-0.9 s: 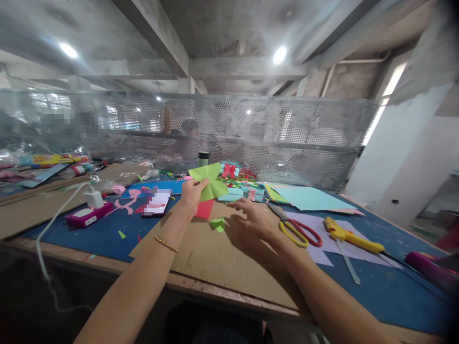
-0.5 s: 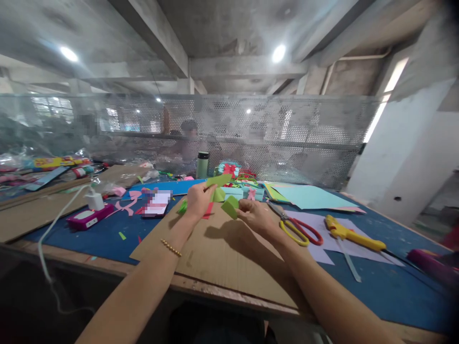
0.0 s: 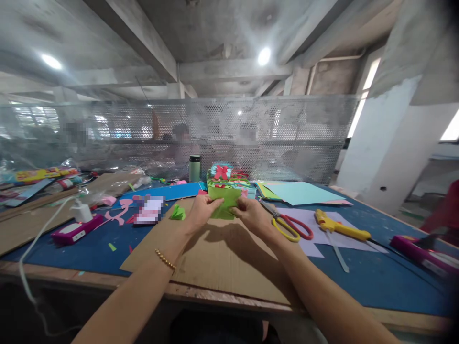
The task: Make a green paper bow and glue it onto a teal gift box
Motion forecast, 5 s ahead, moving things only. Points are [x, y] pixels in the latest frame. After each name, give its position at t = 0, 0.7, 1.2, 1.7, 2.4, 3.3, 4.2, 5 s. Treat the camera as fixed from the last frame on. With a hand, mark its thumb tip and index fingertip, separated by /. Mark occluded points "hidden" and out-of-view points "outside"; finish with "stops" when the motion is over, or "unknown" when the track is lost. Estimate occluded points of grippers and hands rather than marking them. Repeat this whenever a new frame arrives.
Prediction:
green paper bow cutout: [221, 203] [222, 211] [220, 205] [220, 210] [215, 200] [227, 208] [229, 207] [219, 226]
green paper bow cutout: [227, 202] [226, 204] [226, 204] [225, 211] [235, 191] hidden hidden hidden
left hand: [227, 201]/[225, 204] [230, 204]/[230, 205] [224, 194]/[225, 204] [234, 207]/[232, 200] [221, 198]/[218, 193] [224, 196]/[226, 206] [230, 205]/[226, 213] [180, 199]/[174, 195]
right hand: [229, 206]/[241, 213] [236, 194]/[241, 209] [235, 195]/[239, 208] [230, 201]/[238, 214] [236, 195]/[233, 203] [229, 206]/[231, 207] [228, 205]/[229, 207] [221, 224]/[231, 229]

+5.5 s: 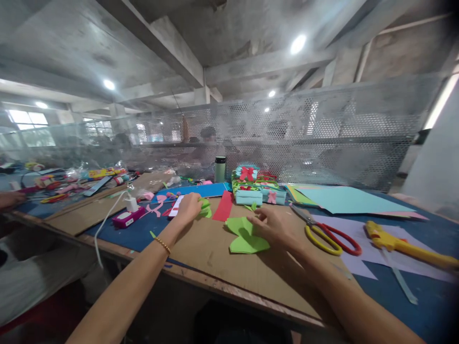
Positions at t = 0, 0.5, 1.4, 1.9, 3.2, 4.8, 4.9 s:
green paper bow cutout: [246, 235] [252, 242] [252, 242] [252, 242] [252, 242] [244, 212] [246, 212]
green paper bow cutout: [205, 205] [261, 200] [253, 213] [251, 210] [250, 229] hidden hidden
left hand: [201, 202]/[201, 207] [254, 195]/[252, 200] [254, 202]/[254, 201] [250, 201]/[251, 200] unknown
right hand: [249, 217]/[256, 223] [264, 197]/[261, 209] [262, 199]/[269, 223] [260, 199]/[257, 209] [258, 226]/[251, 216] [249, 206]/[249, 222] [249, 207]/[249, 222]

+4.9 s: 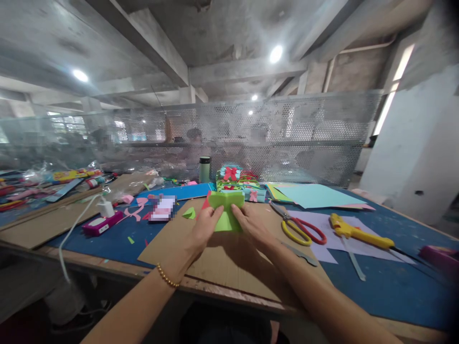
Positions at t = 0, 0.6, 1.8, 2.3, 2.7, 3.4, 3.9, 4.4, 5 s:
green paper bow cutout: [227, 210] [226, 210] [221, 210] [161, 182] [169, 186] [212, 206] [218, 208] [223, 219] [231, 219]
green paper bow cutout: [189, 213] [189, 213] [189, 213] [201, 206] [210, 200] [219, 205] [221, 210] [228, 228] [234, 225]
left hand: [227, 206]/[226, 213] [224, 206]/[221, 211] [222, 207]/[214, 220] [174, 183]/[176, 189] [179, 188]/[180, 201] [218, 203]/[215, 213] [219, 204]/[215, 214] [225, 213]/[221, 224] [233, 220]/[234, 224]
right hand: [231, 206]/[231, 220] [227, 212]/[225, 219] [238, 190]/[239, 203] unknown

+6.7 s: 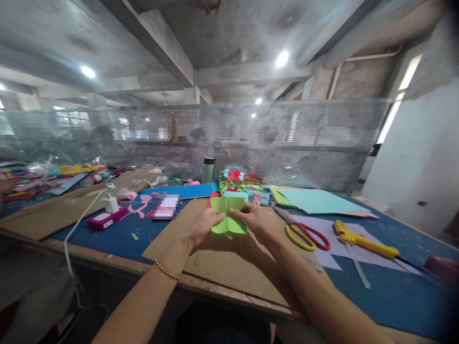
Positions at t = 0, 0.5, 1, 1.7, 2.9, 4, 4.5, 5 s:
green paper bow cutout: [228, 215] [228, 216] [225, 214] [225, 212] [227, 222] [231, 214] [235, 204] [250, 208]
left hand: [233, 214]/[235, 216] [231, 214]/[231, 216] [228, 211]/[223, 215] [228, 210]/[225, 215] [228, 216]/[224, 225] [226, 208]/[223, 215] [201, 160]/[204, 159] [253, 210]/[248, 215]
right hand: [229, 209]/[231, 213] [228, 209]/[229, 214] [227, 214]/[229, 215] [226, 213]/[226, 214] [234, 209]/[227, 209] [226, 211]/[227, 213] [236, 204]/[235, 202] [247, 207]/[246, 207]

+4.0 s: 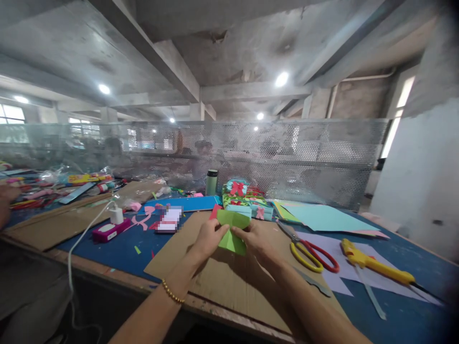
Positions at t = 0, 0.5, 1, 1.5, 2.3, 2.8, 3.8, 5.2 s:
green paper bow cutout: [233, 230] [238, 220] [253, 224] [246, 227] [241, 222] [243, 224] [238, 221] [238, 220]
left hand: [228, 224]/[226, 230] [207, 179]/[209, 177] [256, 228]/[251, 232] [248, 226]/[244, 233] [245, 222]/[236, 230] [245, 224]/[241, 231] [241, 224]/[239, 227] [240, 221]/[237, 229]
right hand: [229, 227]/[230, 229] [239, 220]/[238, 218] [250, 224]/[249, 223] [278, 226]/[284, 235] [246, 225]/[250, 239] [245, 225]/[250, 237] unknown

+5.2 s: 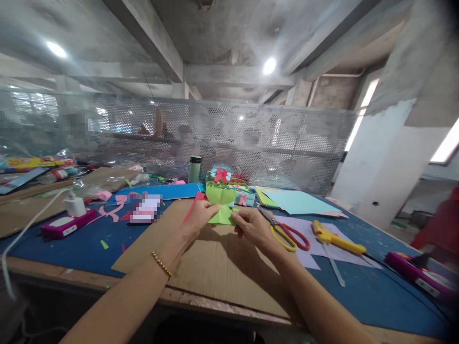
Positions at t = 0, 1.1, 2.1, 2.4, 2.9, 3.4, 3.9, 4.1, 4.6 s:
green paper bow cutout: [222, 205] [227, 212] [229, 217] [228, 218] [229, 226] [228, 226] [229, 228] [228, 231] [220, 208]
left hand: [224, 207]/[221, 214] [230, 213]/[226, 218] [233, 216]/[228, 220] [233, 216]/[227, 222] [233, 225]/[230, 228] [230, 226]/[232, 225] [231, 229]/[230, 230] [231, 231]/[231, 229] [223, 211]/[221, 213]
right hand: [231, 214]/[236, 231] [228, 214]/[237, 226] [241, 202]/[240, 213] [241, 202]/[240, 212] [236, 211]/[228, 205] [235, 211]/[226, 207] [236, 214]/[229, 212] [235, 215]/[228, 214] [280, 225]/[280, 230]

